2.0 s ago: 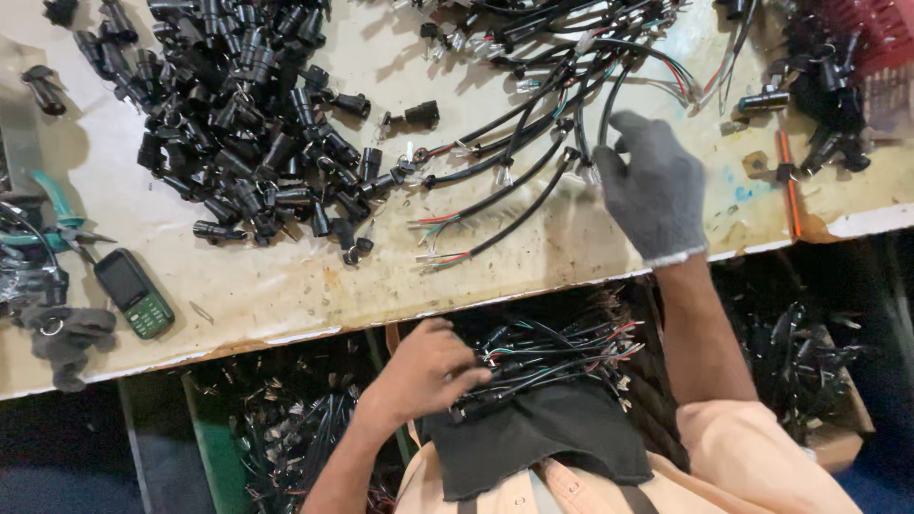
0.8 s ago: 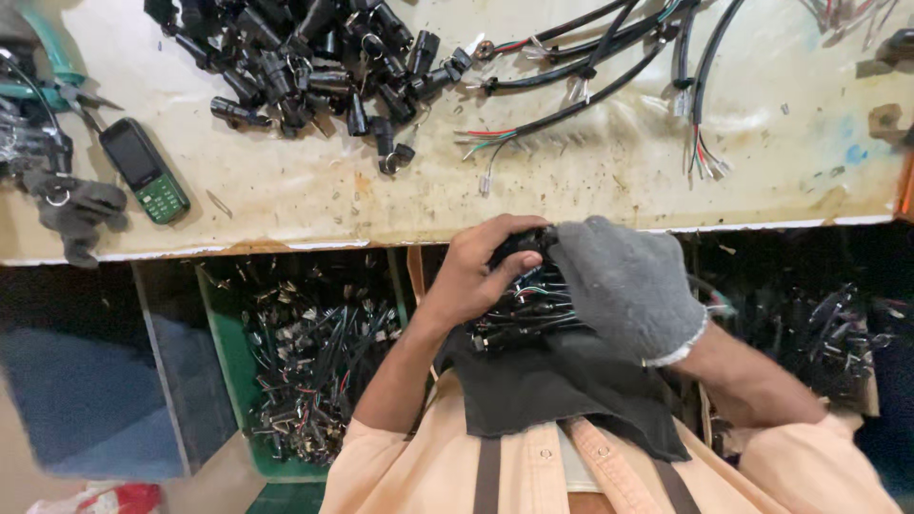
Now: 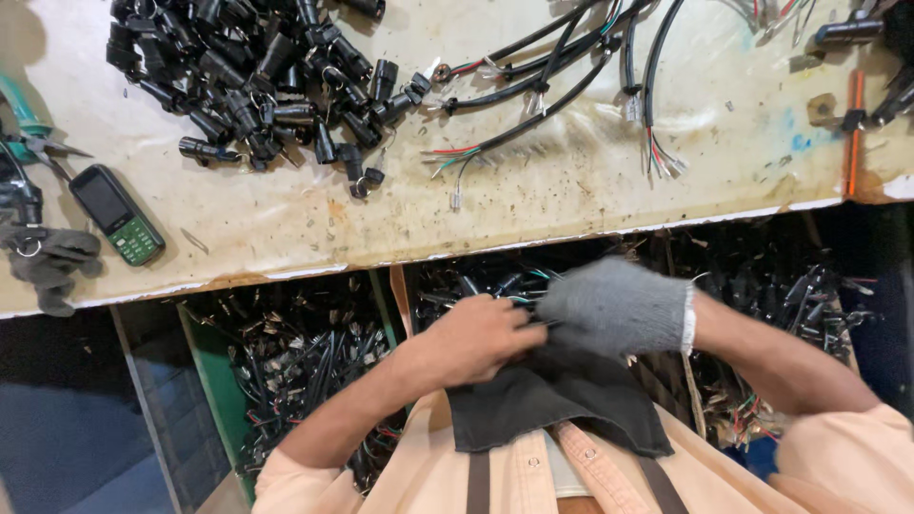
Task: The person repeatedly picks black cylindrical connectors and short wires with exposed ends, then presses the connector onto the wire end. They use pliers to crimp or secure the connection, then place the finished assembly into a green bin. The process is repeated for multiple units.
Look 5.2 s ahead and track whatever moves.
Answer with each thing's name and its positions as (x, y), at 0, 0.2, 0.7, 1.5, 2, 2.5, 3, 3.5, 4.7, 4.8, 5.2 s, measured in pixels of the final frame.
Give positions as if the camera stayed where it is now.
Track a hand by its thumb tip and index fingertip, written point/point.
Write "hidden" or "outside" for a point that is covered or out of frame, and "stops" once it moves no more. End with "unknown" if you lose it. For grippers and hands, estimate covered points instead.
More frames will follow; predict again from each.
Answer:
black cylindrical connector: (398, 104) (398, 104) (398, 104) (506, 257) (516, 303) hidden hidden hidden hidden hidden hidden
black cylindrical connector: (353, 164) (353, 164) (353, 164) (353, 164) (353, 164) (353, 164) (368, 158) (347, 203) (503, 260) (503, 260) (521, 263)
short black wire: (528, 124) (528, 124) (677, 261) (558, 347) (548, 339) hidden hidden hidden hidden hidden hidden
short black wire: (536, 37) (536, 37) (536, 37) (536, 37) (536, 37) (524, 22) (518, 76) (550, 111) (457, 179) (458, 181) (471, 159)
left hand: (517, 367)/(540, 340) (509, 383)/(513, 370) (403, 118)/(376, 89) (516, 267)/(516, 241) (531, 323)/(534, 284) (475, 328)/(466, 303) (383, 157)/(359, 131) (339, 210)/(351, 182) (517, 262)/(506, 231) (520, 264)/(506, 217) (530, 276)/(524, 202)
right hand: (566, 315)/(564, 305) (583, 84)/(604, 62) (880, 91)/(854, 88) (541, 275)/(546, 268) (537, 312)/(546, 302) (567, 18)/(556, 0) (545, 102)/(526, 94) (585, 210)/(600, 198) (533, 255)/(534, 241) (532, 252)/(533, 240) (546, 247)/(547, 258)

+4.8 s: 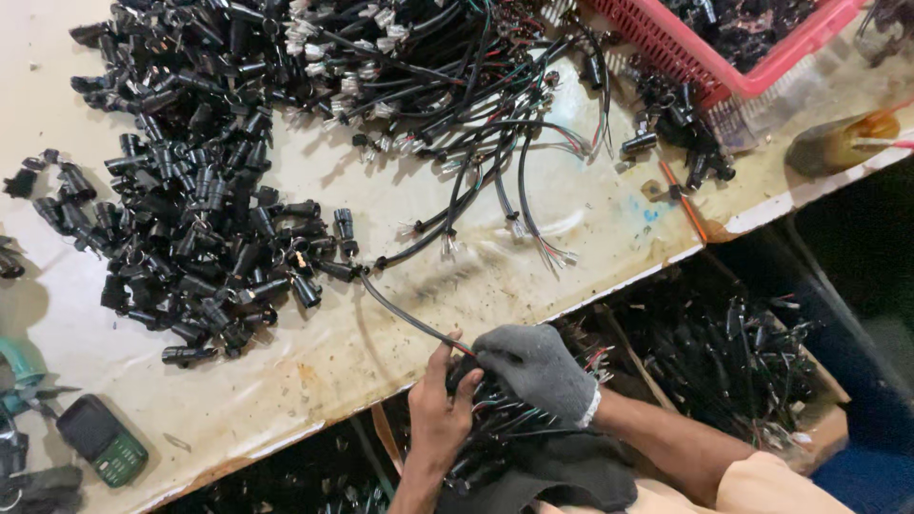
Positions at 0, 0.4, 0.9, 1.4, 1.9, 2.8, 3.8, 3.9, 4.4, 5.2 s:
black cylindrical connector: (344, 226) (344, 226) (344, 226) (344, 226) (346, 246) (418, 383) (477, 348) (478, 350) (473, 349) (495, 389)
short black wire: (407, 317) (413, 297) hidden hidden hidden hidden hidden hidden hidden hidden
short black wire: (523, 171) (523, 171) (481, 208) (489, 221) (489, 219) (540, 264) (482, 337) (482, 338) (474, 339) (545, 403)
left hand: (480, 372)/(455, 335) (488, 380)/(460, 318) (451, 405)/(444, 375) (361, 260)/(335, 233) (355, 242)/(334, 223) (442, 373)/(437, 364) (482, 356)/(467, 331) (484, 358)/(467, 332) (479, 360)/(463, 332) (513, 403)/(497, 362)
right hand: (481, 358)/(479, 347) (495, 350)/(500, 360) (492, 188)/(486, 176) (554, 163)/(560, 143) (533, 199)/(535, 189) (547, 268)/(551, 246) (502, 352)/(502, 344) (500, 357)/(507, 357) (493, 354)/(507, 361) (523, 385)/(542, 390)

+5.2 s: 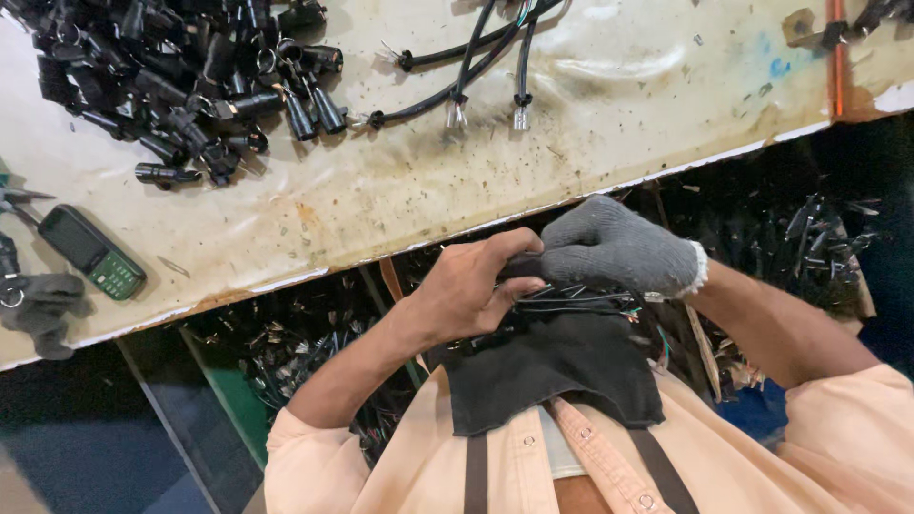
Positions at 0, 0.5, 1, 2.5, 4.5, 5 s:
black cylindrical connector: (521, 266) (510, 250) (519, 262) (480, 260) hidden hidden
short black wire: (586, 300) (570, 302) (574, 302) (533, 293) (567, 326) (567, 326)
left hand: (537, 283)/(531, 237) (522, 271)/(517, 224) (527, 282)/(527, 233) (506, 261)/(514, 249) (520, 351)/(497, 330) (454, 269)/(446, 267)
right hand: (552, 265)/(571, 271) (542, 252)/(542, 243) (538, 257)/(563, 272) (525, 262)/(520, 231) unknown

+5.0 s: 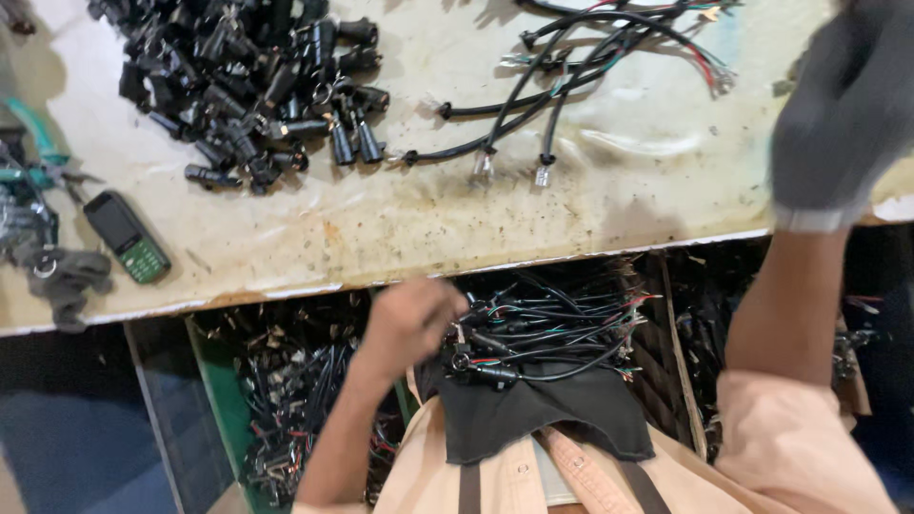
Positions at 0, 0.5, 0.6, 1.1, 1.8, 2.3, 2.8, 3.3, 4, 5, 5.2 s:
black cylindrical connector: (370, 99) (379, 92) (373, 88) (476, 257) (507, 302) (532, 321) (483, 324) (513, 352) hidden hidden hidden
short black wire: hidden (547, 147) (618, 160) (546, 236) (555, 369) (565, 371) (537, 376) (547, 374) hidden hidden hidden
bundle of wired connectors: (543, 326) (543, 326) (543, 326) (543, 326) (543, 326) (543, 326) (543, 326) (543, 326) (552, 343) (574, 336) (570, 341)
left hand: (460, 304)/(452, 301) (371, 102)/(373, 71) (375, 107)/(367, 75) (484, 265)/(479, 223) (516, 312)/(518, 282) (543, 334)/(542, 303) (505, 339)/(494, 296) (513, 367)/(525, 335) (539, 380)/(547, 296) (543, 342)/(555, 271) (546, 345)/(565, 255)
right hand: (792, 69)/(799, 41) (559, 168)/(570, 144) (524, 165)/(526, 143) (560, 235)/(557, 221) (529, 310)/(538, 301) (553, 329)/(571, 321) (526, 332)/(523, 310) (537, 363)/(538, 347) (561, 262)/(558, 240) (556, 235)/(555, 206) (594, 300)/(592, 294)

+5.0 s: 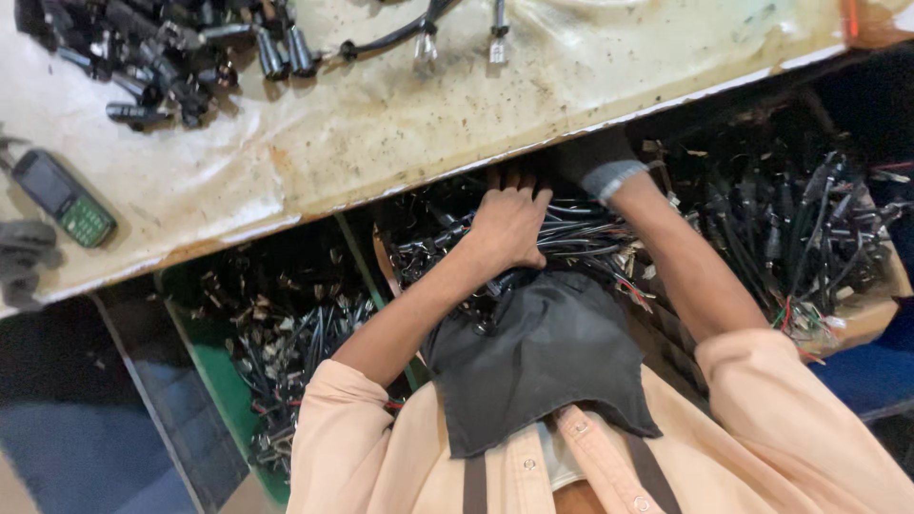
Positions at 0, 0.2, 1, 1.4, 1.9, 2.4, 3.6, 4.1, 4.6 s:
bundle of wired connectors: (564, 236) (560, 242) (553, 205) (541, 212) (562, 255) outside (839, 211) (860, 195) (860, 195)
left hand: (540, 268)/(542, 189) (543, 270)/(549, 167) (540, 220)/(548, 137) (524, 221)/(542, 134) (552, 279)/(567, 197) (843, 325)/outside (707, 250)/(749, 212) (416, 202)/(421, 190) (492, 101)/(481, 56)
right hand: (537, 145)/(531, 114) (588, 211)/(584, 206) (581, 240)/(598, 201) (530, 250)/(521, 240) (482, 282)/(487, 267) outside (764, 195)/(801, 194) outside outside

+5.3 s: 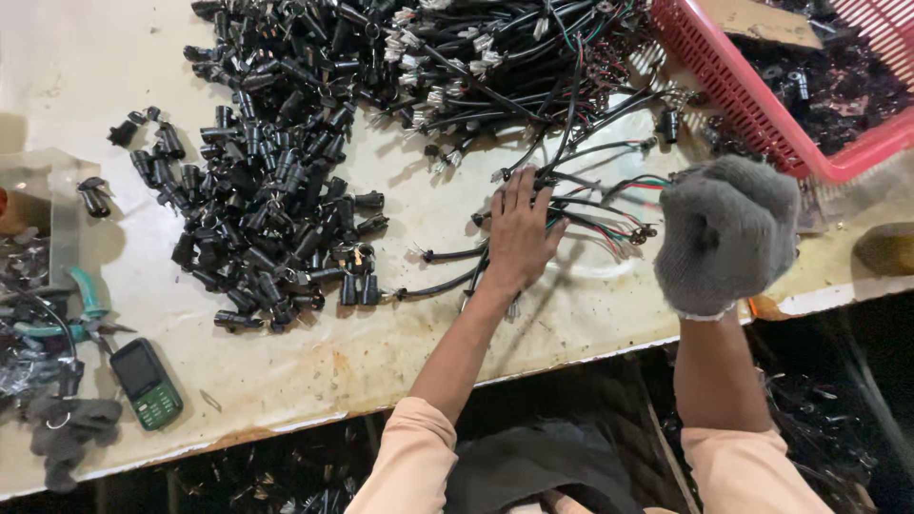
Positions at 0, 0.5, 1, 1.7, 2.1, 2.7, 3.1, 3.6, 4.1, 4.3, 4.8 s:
short black wire: (607, 194) (573, 216) (556, 351) hidden hidden hidden hidden hidden hidden hidden hidden
heap of black wires: (507, 64) (507, 64) (507, 64) (507, 64) (493, 21) (506, 27) (506, 37) (500, 89) (496, 147) (505, 145) (505, 145)
handful of black connectors: hidden hidden hidden (298, 43) (298, 43) outside (333, 36) (336, 123) (324, 161) (325, 162) (328, 194)
left hand: (565, 222)/(546, 187) (551, 277)/(542, 222) (579, 385)/(583, 373) (432, 346)/(431, 336) (352, 293)/(329, 263) (423, 0)/outside (396, 63)/(375, 20) (374, 139)/(364, 99) (339, 187)/(340, 154) (335, 188)/(340, 163) (336, 275)/(335, 246)
right hand: (668, 169)/(682, 180) (658, 204)/(688, 212) (568, 357)/(593, 316) outside (460, 23)/outside outside outside (493, 13)/(509, 4) (539, 152)/(549, 134) (531, 294)/(544, 259) (544, 295)/(549, 268)

